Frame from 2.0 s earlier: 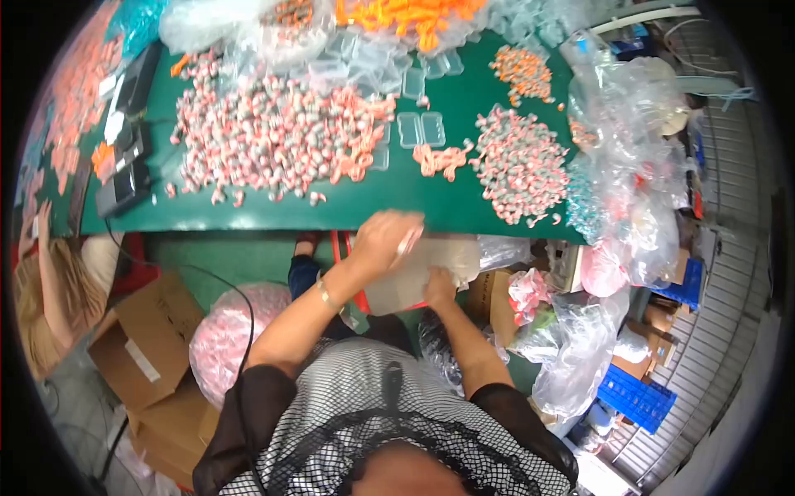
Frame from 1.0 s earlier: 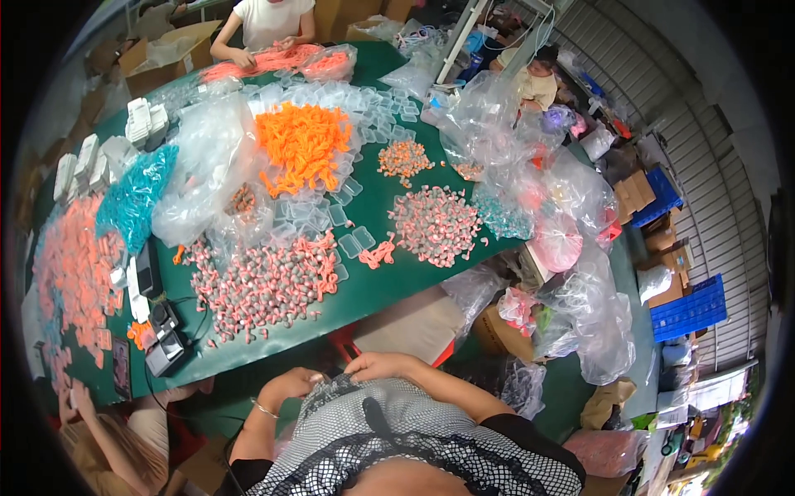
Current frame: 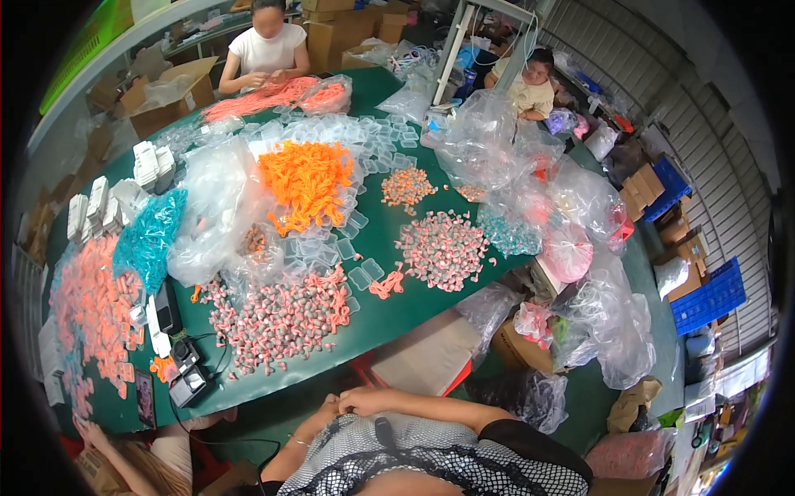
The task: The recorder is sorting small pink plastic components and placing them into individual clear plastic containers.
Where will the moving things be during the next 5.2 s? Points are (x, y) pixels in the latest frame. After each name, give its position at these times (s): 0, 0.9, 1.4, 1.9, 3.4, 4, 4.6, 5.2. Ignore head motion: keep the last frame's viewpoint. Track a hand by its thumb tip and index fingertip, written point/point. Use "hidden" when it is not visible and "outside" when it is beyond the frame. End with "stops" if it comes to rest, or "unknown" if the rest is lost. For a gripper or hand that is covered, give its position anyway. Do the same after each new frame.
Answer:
left hand: (349, 417)/(350, 409) (371, 412)/(369, 407) (348, 428)/(348, 421) (357, 427)/(363, 419) (271, 383)/(274, 377) (232, 312)/(244, 296) (293, 308)/(298, 297) (313, 259)/(314, 249)
right hand: (352, 415)/(345, 416) (349, 412)/(345, 412) (342, 417)/(338, 415) (346, 420)/(341, 419) outside outside (279, 304)/(269, 297) (378, 286)/(383, 264)

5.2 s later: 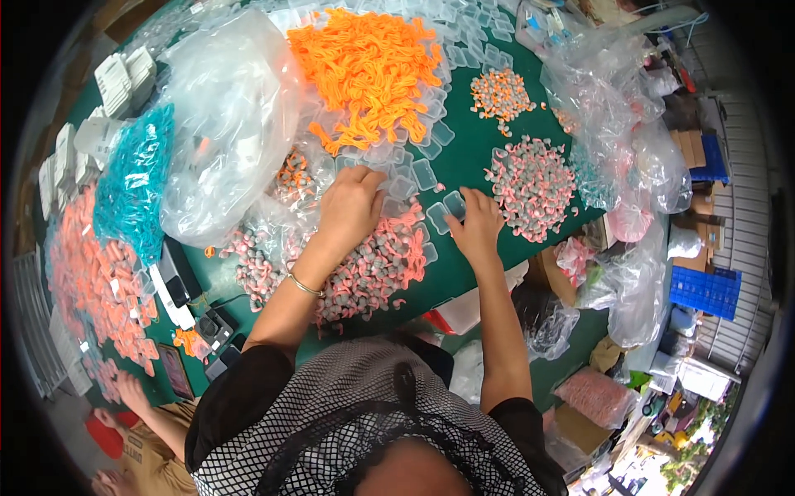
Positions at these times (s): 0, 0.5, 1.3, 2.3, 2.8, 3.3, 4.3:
clear hinged plastic case: (446, 212) (454, 210) (461, 173) stops
orange and grey earplug: hidden hidden hidden hidden (306, 159) (439, 163) hidden
left hand: (381, 194)/(383, 178) (380, 207)/(385, 189) (373, 232)/(372, 226) (300, 163)/(297, 155) (305, 163)/(301, 157) (439, 164)/(440, 163) (453, 186)/(451, 180)
right hand: (452, 218)/(462, 193) (458, 213)/(465, 186) (474, 172)/(465, 151) (463, 172)/(453, 149) (477, 166)/(471, 156) (481, 118)/(480, 109) (466, 180)/(463, 175)

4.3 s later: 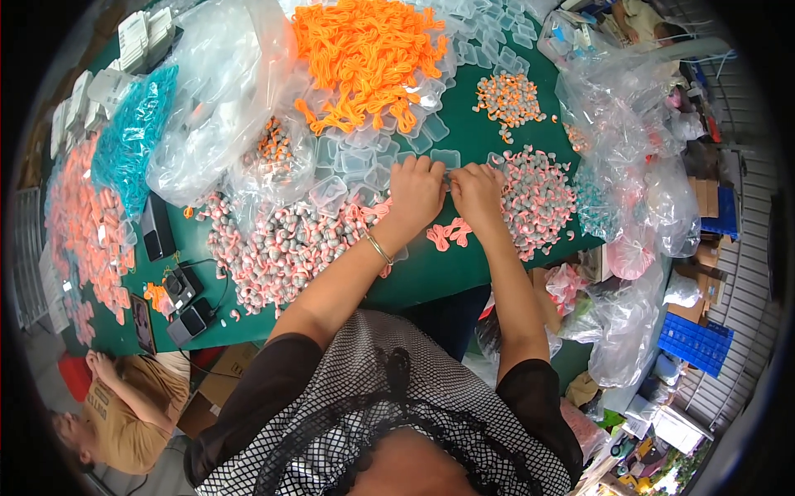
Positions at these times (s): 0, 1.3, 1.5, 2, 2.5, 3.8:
orange cord bundle: hidden (406, 118) (411, 121) (455, 169) (443, 176) (451, 182)
left hand: (441, 184)/(439, 178) (444, 183)/(446, 176) (443, 183)/(443, 179) (440, 193)/(441, 177) (438, 191)/(442, 170) (439, 186)/(452, 158)
right hand: (456, 181)/(454, 175) (402, 126)/(410, 117) (409, 125)/(417, 120) (462, 174)/(464, 168) (453, 181)/(452, 175) (461, 190)/(466, 166)

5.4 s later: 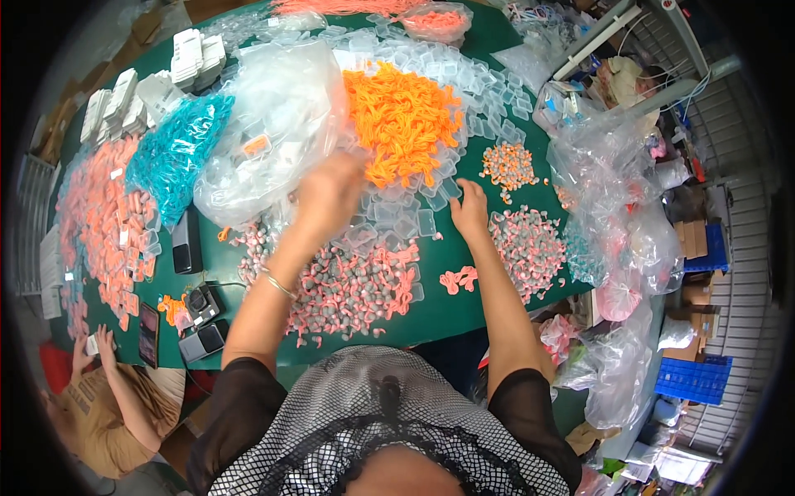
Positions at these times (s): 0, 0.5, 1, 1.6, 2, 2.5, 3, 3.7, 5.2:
clear hinged plastic case: (451, 188) (462, 204) (453, 220) (453, 219) (453, 219) (453, 219) (453, 219) (453, 219) hidden
orange and grey earplug: hidden hidden hidden hidden hidden (483, 205) (482, 223) (467, 229) hidden
left hand: (359, 179)/(363, 163) (395, 212)/(398, 201) (426, 185)/(419, 187) (422, 191)/(416, 190) (369, 194)/(369, 190) (319, 191)/(320, 189) (315, 194)/(312, 194) (434, 219)/(437, 213) (447, 233)/(449, 221)
right hand: (453, 196)/(459, 183) (470, 212)/(475, 205) (460, 231)/(463, 223) (475, 179)/(479, 171) (478, 178)/(481, 175) (476, 204)/(479, 198) (477, 225)/(479, 218) (466, 232)/(468, 223) (431, 186)/(436, 184)

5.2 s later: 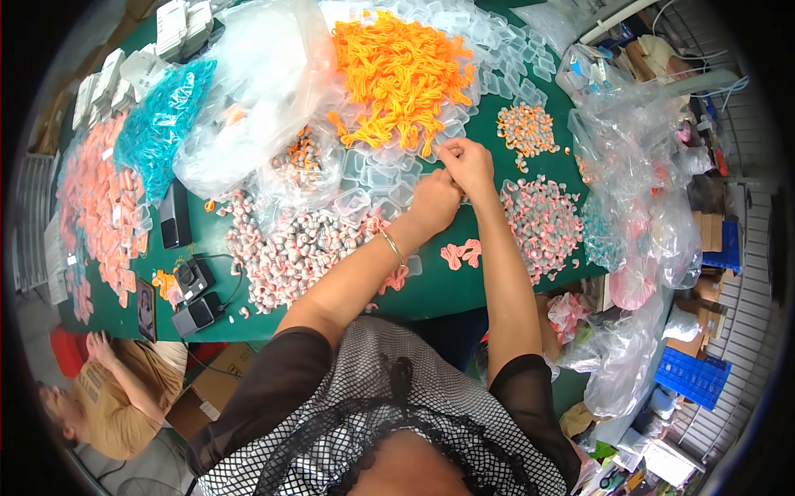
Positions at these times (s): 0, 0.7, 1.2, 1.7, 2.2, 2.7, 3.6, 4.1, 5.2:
clear hinged plastic case: hidden (464, 184) (461, 183) (465, 191) (468, 197) (276, 60) (231, 105) stops
orange and grey earplug: hidden hidden hidden hidden hidden hidden hidden (516, 162) (492, 181)
left hand: (454, 201)/(457, 187) (453, 204)/(461, 179) (449, 204)/(458, 185) (452, 199)/(463, 168) (462, 201)/(461, 192) (269, 71)/(262, 62) (417, 159)/(419, 150) (420, 160)/(418, 157) (314, 153)/(312, 155)
right hand: (438, 148)/(444, 145) (475, 192)/(478, 186) (469, 197)/(469, 193) (474, 191)/(478, 175) (473, 204)/(473, 192) (469, 161)/(474, 144) (482, 189)/(489, 176) (517, 171)/(521, 165) (494, 186)/(492, 178)

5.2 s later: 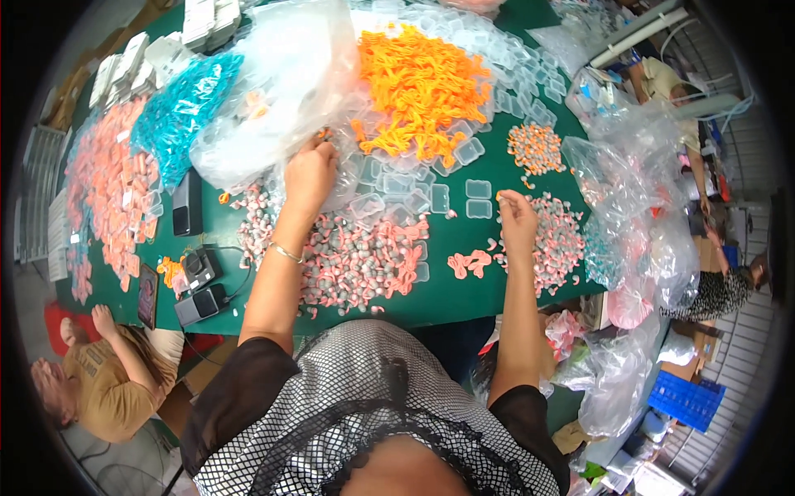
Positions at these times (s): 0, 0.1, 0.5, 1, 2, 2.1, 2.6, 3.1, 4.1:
orange and grey earplug: (501, 196) (498, 198) (497, 205) (491, 209) hidden hidden hidden hidden hidden
orange and grey earplug: hidden hidden (440, 178) (466, 198) hidden hidden hidden hidden hidden
left hand: (334, 156)/(331, 158) (332, 153)/(326, 154) (440, 182)/(444, 170) (468, 202)/(472, 194) (470, 214)/(477, 204) (471, 216)/(478, 201) (470, 222)/(476, 205) (470, 221)/(477, 204) (471, 219)/(482, 186)
right hand: (502, 201)/(501, 194) (501, 202)/(501, 195) (497, 210)/(500, 202) (490, 215)/(493, 203) (485, 211)/(485, 206) (486, 210)/(486, 206) (522, 179)/(525, 173) (484, 157)/(487, 146) (487, 210)/(488, 203)

